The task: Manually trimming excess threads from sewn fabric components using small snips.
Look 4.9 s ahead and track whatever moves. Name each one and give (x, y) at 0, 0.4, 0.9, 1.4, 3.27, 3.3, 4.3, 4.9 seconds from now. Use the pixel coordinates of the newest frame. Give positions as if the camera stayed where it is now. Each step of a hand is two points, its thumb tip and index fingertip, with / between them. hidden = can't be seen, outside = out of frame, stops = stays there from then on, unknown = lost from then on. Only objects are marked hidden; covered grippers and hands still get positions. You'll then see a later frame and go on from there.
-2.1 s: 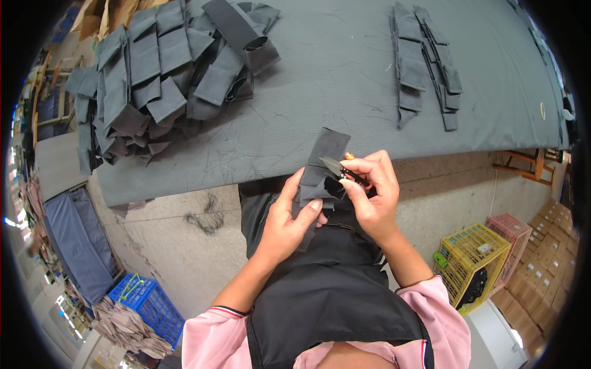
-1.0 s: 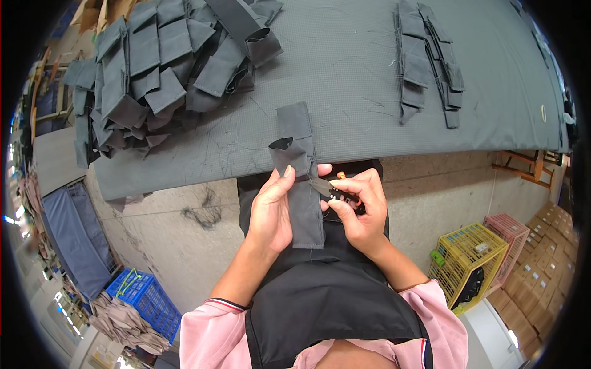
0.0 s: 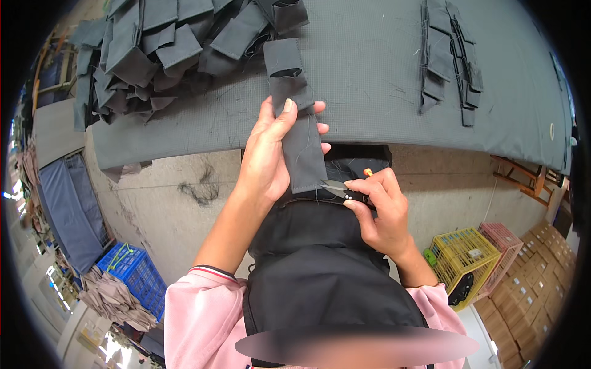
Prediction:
black thread snips with orange cord: (345, 193) (340, 195) (342, 196) (326, 195) (343, 175) (342, 175) stops
gray sewn fabric strip: (295, 118) (297, 118) (299, 120) (305, 118) (301, 121) (300, 121) (308, 127) (308, 129)
left hand: (287, 100)/(301, 95) (291, 96)/(300, 95) (294, 100)/(301, 97) (298, 98)/(310, 97) (301, 97)/(297, 86) (301, 98)/(297, 86) (313, 106)/(304, 94) (311, 109)/(316, 101)
right hand: (347, 200)/(352, 184) (344, 202)/(348, 186) (346, 205)/(349, 190) (333, 204)/(333, 189) (343, 184)/(348, 164) (343, 185)/(348, 164) (342, 186)/(346, 171) (343, 190)/(347, 173)

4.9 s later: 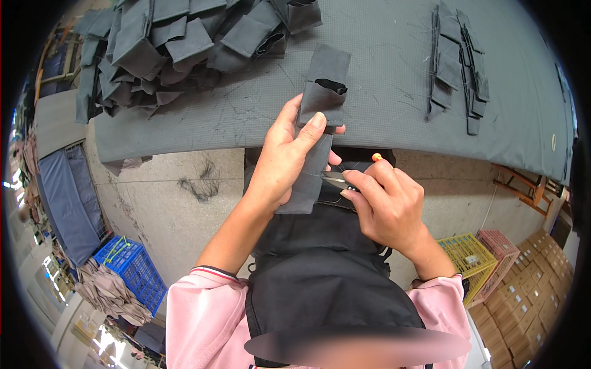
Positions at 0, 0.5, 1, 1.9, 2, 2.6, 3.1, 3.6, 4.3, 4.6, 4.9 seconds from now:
black thread snips with orange cord: (344, 182) (348, 185) (327, 182) (373, 120) (350, 121) (360, 180) (361, 176) (361, 177) (353, 191) (377, 179) (370, 182)
gray sewn fabric strip: (316, 131) (318, 129) (316, 129) (338, 177) (334, 182) (310, 178) (316, 181) (318, 181) stops
left hand: (321, 111)/(324, 103) (322, 109)/(319, 97) (318, 106)/(322, 100) (348, 199)/(334, 172) (348, 198)/(328, 171) (320, 172)/(316, 145) (329, 179)/(322, 153) (330, 184)/(325, 164) (333, 193)/(335, 170) (331, 186)/(332, 164) (331, 188)/(329, 168)
right hand: (348, 194)/(353, 177) (348, 195)/(355, 181) (331, 190)/(336, 179) (355, 118)/(353, 124) (333, 123)/(330, 130) (353, 186)/(364, 168) (357, 182)/(365, 167) (362, 185)/(367, 169) (359, 200)/(357, 181) (374, 186)/(380, 168) (373, 192)/(376, 172)

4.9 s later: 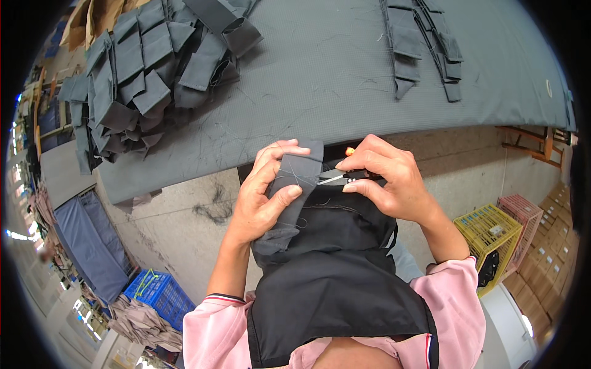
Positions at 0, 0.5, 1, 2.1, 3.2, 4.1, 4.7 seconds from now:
black thread snips with orange cord: (344, 177) (358, 179) (329, 175) (347, 160) (318, 211) (323, 137) (332, 138)
gray sewn fabric strip: (295, 188) (295, 189) (300, 191) (295, 181) (291, 151) (286, 149) (287, 147)
left hand: (305, 191)/(301, 172) (306, 191)/(304, 169) (315, 199)/(311, 174) (314, 189)/(300, 160) (275, 90)/(288, 94) (290, 141)/(287, 129) (289, 146)/(288, 135)
right hand: (351, 186)/(346, 166) (357, 187)/(354, 167) (334, 185)/(331, 168) (319, 158)/(338, 160) (313, 190)/(296, 176) (322, 145)/(326, 120) (327, 145)/(331, 125)

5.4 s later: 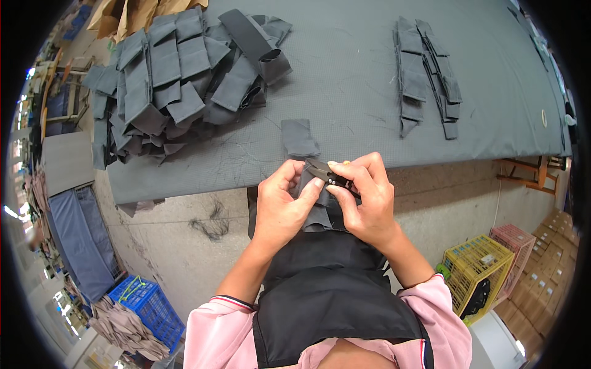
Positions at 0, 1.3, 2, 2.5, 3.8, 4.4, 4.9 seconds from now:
black thread snips with orange cord: (331, 176) (330, 133) (346, 194) (344, 192) (332, 199) (340, 197) (334, 196)
left hand: (320, 178)/(315, 173) (314, 167)/(316, 162) (303, 154)/(305, 150) (310, 157)/(303, 162) (317, 158)/(315, 163) (315, 153)/(298, 166) (313, 154)/(306, 157)
right hand: (333, 186)/(334, 163) (318, 139)/(321, 147) (340, 200)/(344, 182) (341, 198)/(346, 183) (332, 205)/(343, 193) (325, 205)/(336, 196) (328, 199)/(327, 186)

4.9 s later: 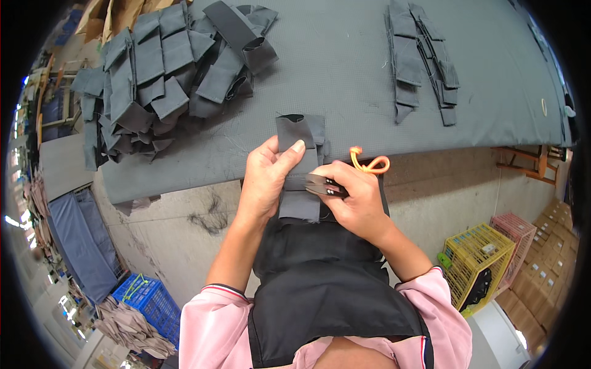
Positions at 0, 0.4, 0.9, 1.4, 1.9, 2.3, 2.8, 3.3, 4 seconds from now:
black thread snips with orange cord: (326, 186) (355, 189) (323, 184) (356, 180) (427, 200) (411, 102) (405, 70) (369, 126) (361, 130)
gray sewn fabric strip: (301, 170) (298, 162) (303, 166) (301, 156) (290, 156) (220, 46) stops
gray sewn fabric strip: (404, 61) (404, 61) (404, 61) (404, 61) (404, 61) (405, 50) (386, 47) (345, 78) (312, 122)
dark gray fabric strip: hidden hidden hidden hidden hidden hidden hidden (390, 86) (383, 96)
left hand: (302, 142)/(296, 147) (296, 135)/(299, 128) (302, 142)/(300, 137) (283, 133)/(287, 121) (258, 137)/(271, 137) (210, 89)/(200, 80) (320, 89)/(315, 68) (350, 72)/(339, 69) (315, 124)/(309, 100)
right hand: (320, 189)/(318, 176) (330, 188)/(341, 196) (321, 187)/(328, 184) (326, 190)/(336, 188) (403, 221)/(413, 230) (396, 97)/(394, 87) (383, 72)/(402, 70) (354, 119)/(358, 103) (351, 139)/(365, 131)

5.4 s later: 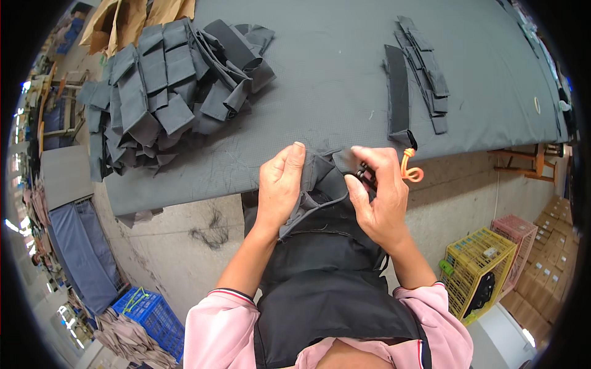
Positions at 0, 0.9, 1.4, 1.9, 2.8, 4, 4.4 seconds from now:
black thread snips with orange cord: (360, 170) (350, 180) (336, 180) (339, 180) (336, 202) (349, 185) (355, 194)
gray sewn fabric strip: (316, 189) (315, 195) (317, 198) (322, 199) (303, 213) (302, 211) (306, 208)
left hand: (297, 141)/(297, 173) (306, 147)/(302, 173) (308, 151)/(302, 169) (317, 157)/(306, 174) (316, 167)/(319, 189) (323, 160)/(332, 185) (317, 164)/(313, 189)
right hand: (346, 179)/(359, 150) (345, 187)/(347, 166) (344, 189)/(344, 169) (354, 191)/(347, 175) (348, 207)/(339, 193) (352, 194)/(346, 172) (358, 200)/(350, 183)

